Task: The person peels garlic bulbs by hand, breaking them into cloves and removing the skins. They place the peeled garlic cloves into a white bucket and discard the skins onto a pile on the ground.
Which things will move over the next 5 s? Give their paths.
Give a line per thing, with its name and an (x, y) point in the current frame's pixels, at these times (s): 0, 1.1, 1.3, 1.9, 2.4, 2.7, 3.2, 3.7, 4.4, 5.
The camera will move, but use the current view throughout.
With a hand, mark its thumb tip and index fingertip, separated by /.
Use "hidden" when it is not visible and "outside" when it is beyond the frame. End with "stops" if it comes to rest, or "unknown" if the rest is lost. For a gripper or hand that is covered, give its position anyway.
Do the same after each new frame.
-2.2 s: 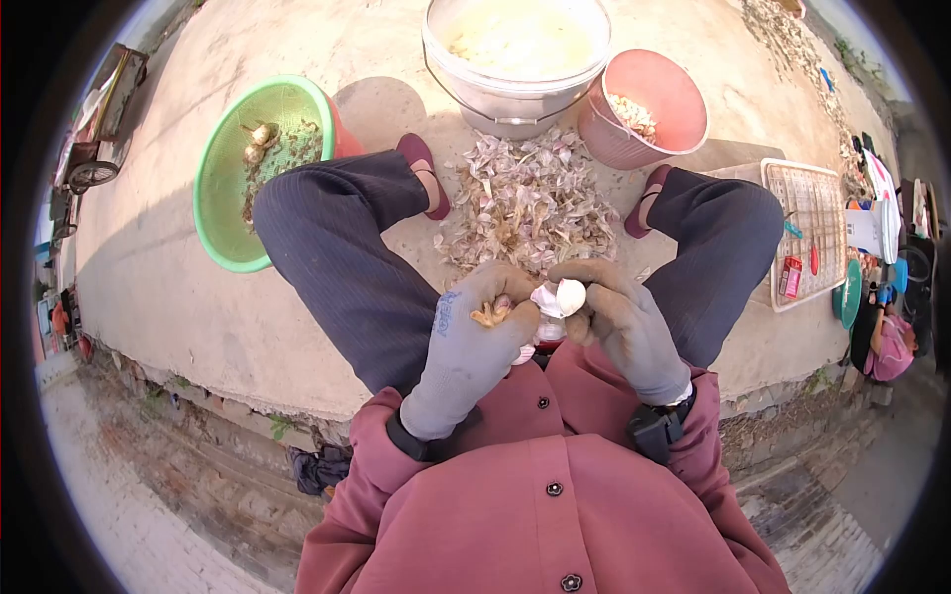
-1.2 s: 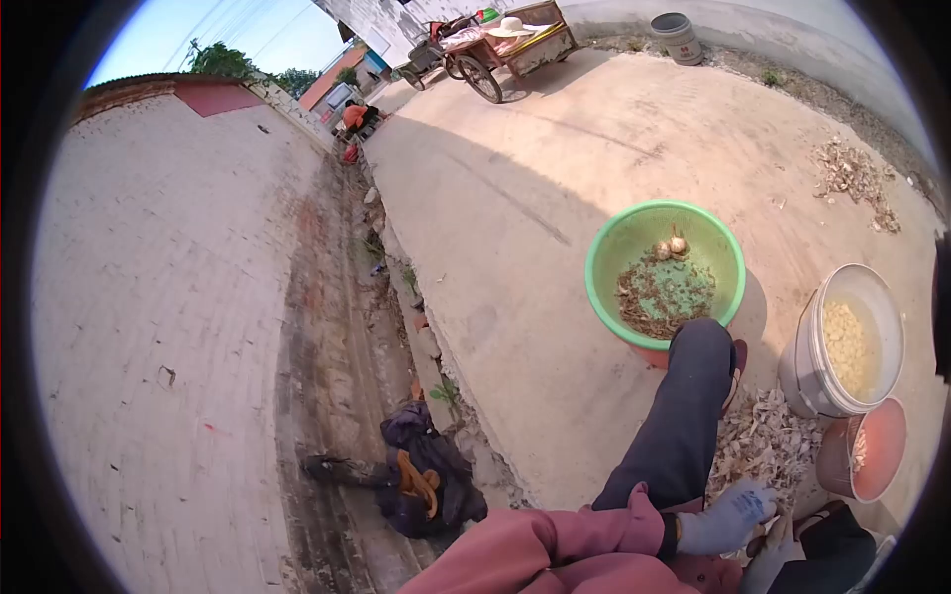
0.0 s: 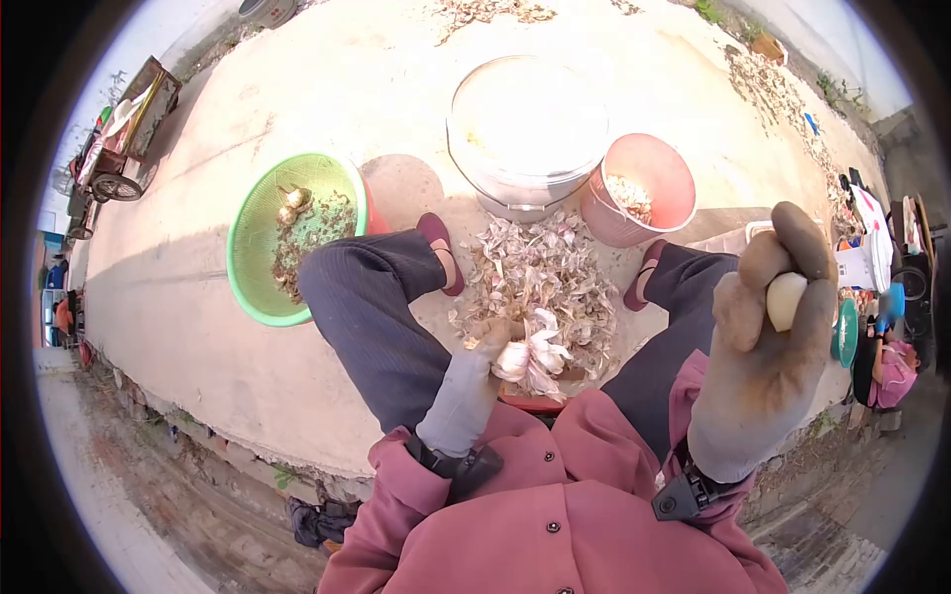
garlic bulb with dry stem: (513, 359) (554, 367) (561, 368) (559, 370) (559, 366) (547, 353) (541, 383) (538, 407) (521, 381) (511, 363)
left hand: (512, 331)/(527, 329) (579, 380)/(564, 323) (581, 385)/(562, 312) (587, 380)/(569, 321) (576, 376)/(560, 319) (560, 388)/(539, 341) (570, 397)/(552, 358) (567, 413)/(553, 371) (546, 393)/(532, 354) (543, 363)/(539, 343)
right hand: (837, 297)/(776, 207) (584, 357)/(576, 340) (569, 384)/(572, 347) (565, 370)/(577, 355) (582, 360)/(582, 346) (575, 349)/(586, 327) (545, 386)/(543, 349) (554, 378)/(533, 341) (548, 348)/(529, 331) (613, 316)/(587, 299)

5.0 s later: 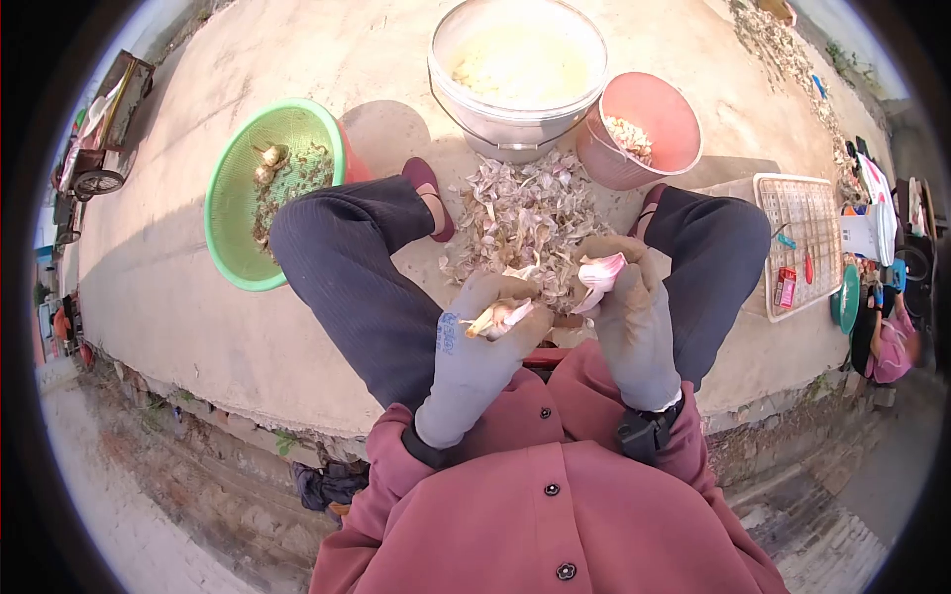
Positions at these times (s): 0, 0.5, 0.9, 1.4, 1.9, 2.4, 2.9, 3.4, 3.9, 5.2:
garlic bulb with dry stem: (501, 316) (513, 319) (718, 461) (735, 474) (732, 433) (510, 371) (463, 352) (508, 303) (501, 333) (514, 353)
garlic clove: (600, 273) (578, 303) hidden hidden hidden hidden hidden (567, 256) (559, 288) (542, 325)
left hand: (537, 317)/(532, 293) (544, 316)/(541, 255) (649, 566)/(706, 499) (656, 582)/(721, 542) (721, 554)/(774, 486) (546, 404)/(530, 338) (473, 349)/(491, 308) (542, 296)/(534, 263) (536, 312)/(535, 309) (537, 350)/(535, 298)
right hand: (619, 264)/(588, 243) (583, 320)/(573, 266) (703, 441)/(770, 498) (747, 446)/(746, 516) (768, 513)/(720, 495) (612, 557)/(632, 536) (618, 500)/(587, 463) (566, 277)/(566, 232) (556, 309)/(560, 259) (558, 332)/(546, 295)

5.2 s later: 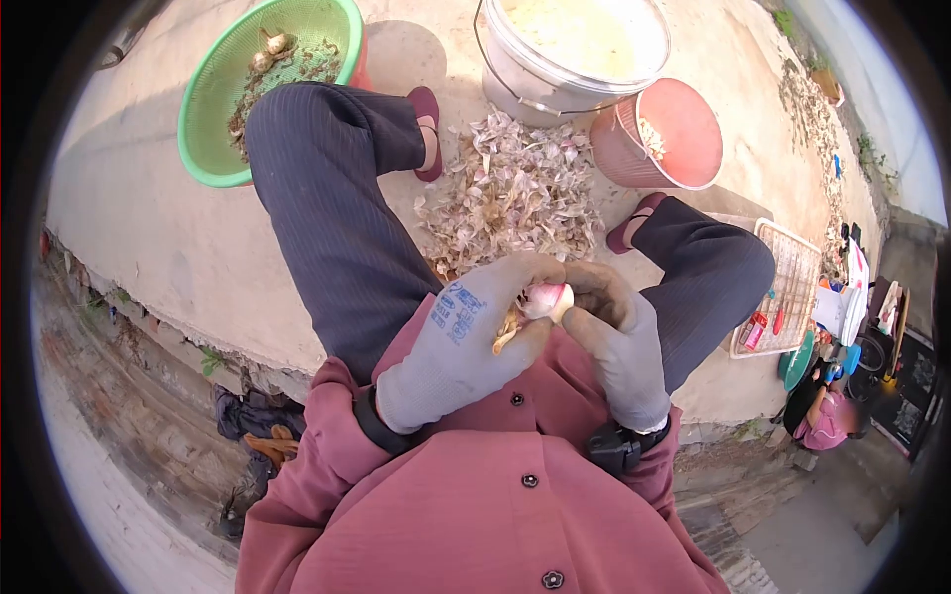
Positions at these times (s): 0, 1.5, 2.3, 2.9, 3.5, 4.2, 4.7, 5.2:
garlic bulb with dry stem: (510, 324) (457, 280) (481, 316) (468, 294) (504, 314) (487, 337) (487, 339) (478, 296)
garlic clove: (548, 300) (576, 281) (571, 275) (900, 379) hidden hidden hidden hidden
garlic clove: hidden hidden hidden hidden (567, 270) (558, 298) (564, 310) (538, 273)
left hand: (538, 327)/(550, 268) (488, 275)/(495, 224) (510, 306)/(526, 259) (499, 282)/(509, 222) (533, 283)/(559, 239) (535, 309)/(567, 270) (547, 329)/(573, 292) (533, 287)/(545, 272)
right hand: (564, 312)/(558, 267) (620, 264)/(584, 247) (585, 276)/(556, 257) (883, 397)/(894, 319) (575, 277)/(568, 246) (568, 305)/(544, 315) (569, 320)/(549, 336) (559, 320)/(541, 327)

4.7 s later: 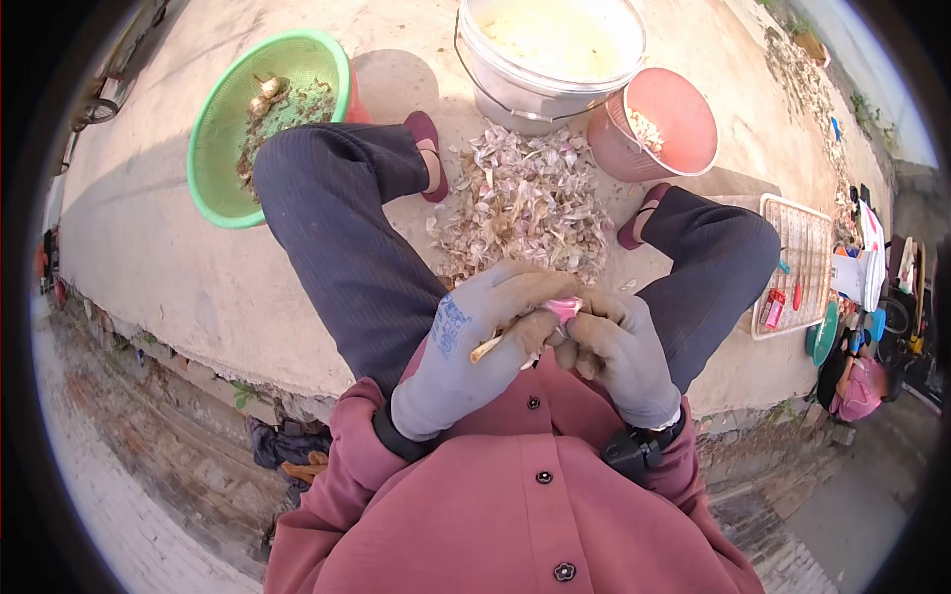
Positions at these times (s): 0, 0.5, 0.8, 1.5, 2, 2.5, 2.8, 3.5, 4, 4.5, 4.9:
garlic bulb with dry stem: (493, 343) (483, 305) (490, 303) (512, 338) (521, 346) (533, 350) (523, 348) (539, 376) (516, 322) (515, 307) (512, 302)
garlic clove: (563, 309) (537, 277) (536, 271) (557, 304) (560, 312) (585, 351) (592, 332) (578, 336) (577, 299) stops
left hand: (548, 329)/(569, 291) (533, 291)/(545, 276) (526, 282)/(538, 257) (547, 323)/(566, 258) (564, 325)/(582, 261) (571, 324)/(597, 297) (564, 322)/(581, 287) (548, 345)/(554, 329) (558, 318)/(541, 323) (561, 323)/(549, 335) (556, 314)/(556, 327)
right hand: (569, 318)/(553, 335) (563, 320)/(547, 328) (589, 300)/(577, 302) (574, 306)/(563, 299) (586, 307)/(574, 302) (572, 327)/(563, 306) (565, 333)/(569, 304) (576, 305)/(549, 299) (598, 299)/(583, 275) (591, 278)/(578, 277) (584, 294)/(566, 287)

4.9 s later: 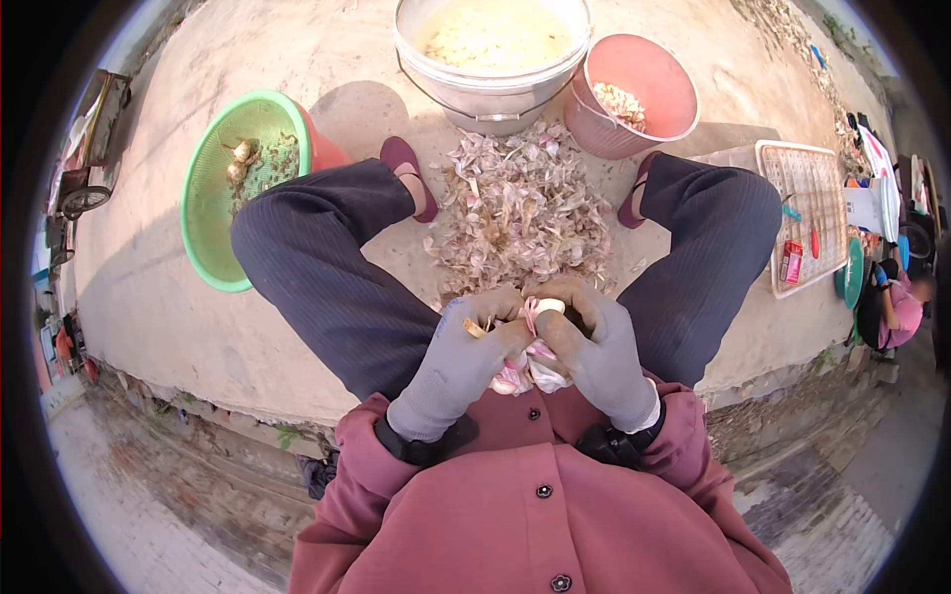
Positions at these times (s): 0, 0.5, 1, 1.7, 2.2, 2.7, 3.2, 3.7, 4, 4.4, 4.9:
garlic bulb with dry stem: (478, 327) (471, 304) (491, 271) (538, 301) (516, 298) (498, 323) (517, 349) (495, 313) (475, 326) (488, 322) (489, 315)
garlic clove: (547, 309) (740, 252) hidden hidden hidden hidden hidden hidden hidden hidden hidden
garlic clove: hidden hidden hidden hidden (572, 287) (558, 292) (556, 300) (542, 273) (571, 274) (550, 299) (540, 303)
left hand: (526, 330)/(529, 344) (481, 286)/(474, 243) (518, 304)/(523, 263) (558, 324)/(549, 261) (544, 321)/(525, 270) (527, 304)/(531, 289) (529, 314)/(531, 307) (521, 300)/(522, 293) (520, 307)/(526, 298) (528, 302)/(527, 298) (523, 288)/(525, 295)
right hand: (551, 305)/(535, 299) (788, 264)/(723, 206) (535, 270)/(531, 233) (557, 284)/(560, 275) (566, 274)/(555, 280) (570, 273)/(549, 259) (557, 287)/(539, 275) (548, 291)/(542, 261) (579, 269)/(555, 264) (561, 286)/(543, 275) (551, 288)/(537, 271)

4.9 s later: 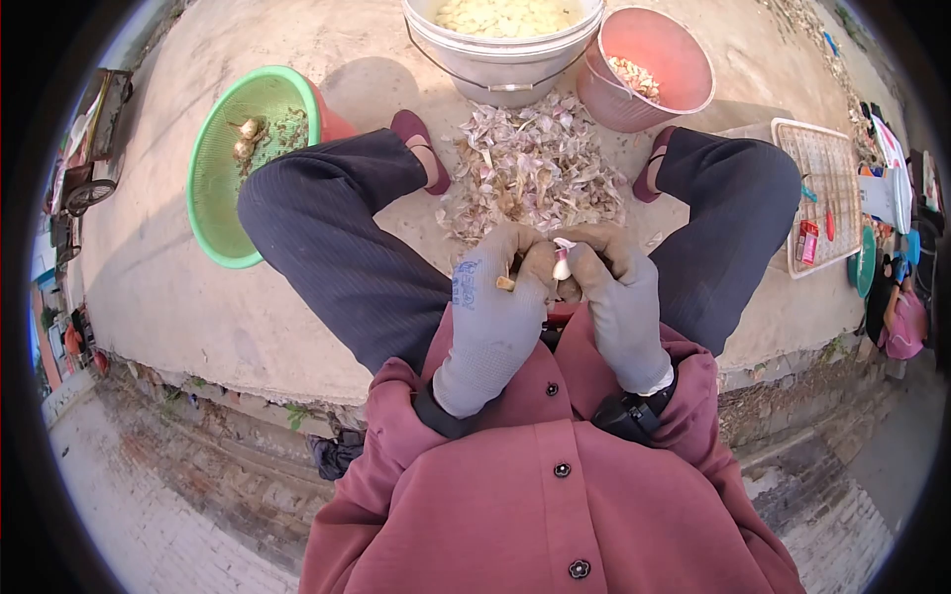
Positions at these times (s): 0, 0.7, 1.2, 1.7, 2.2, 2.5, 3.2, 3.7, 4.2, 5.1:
garlic bulb with dry stem: (508, 278) (456, 251) (531, 241) (538, 269) (548, 276) (532, 250) (543, 274) (540, 269) (528, 284) (537, 297)
garlic clove: (562, 266) (599, 264) hidden hidden hidden (652, 252) hidden hidden hidden hidden
left hand: (544, 250)/(545, 258) (504, 214)/(509, 232) (551, 255)/(533, 205) (563, 282)/(553, 217) (568, 308)/(557, 243) (551, 270)/(528, 222) (564, 291)/(551, 243) (556, 278)/(542, 231) (544, 273)/(545, 258) (552, 273)/(555, 259)
right hand: (573, 249)/(558, 232) (600, 246)/(572, 248) (555, 250)/(555, 230) (548, 277)/(546, 247) (642, 211)/(627, 237) (605, 233)/(616, 204) (554, 282)/(554, 255) (579, 239)/(563, 245) (585, 235)/(560, 243) (579, 227)/(567, 246)

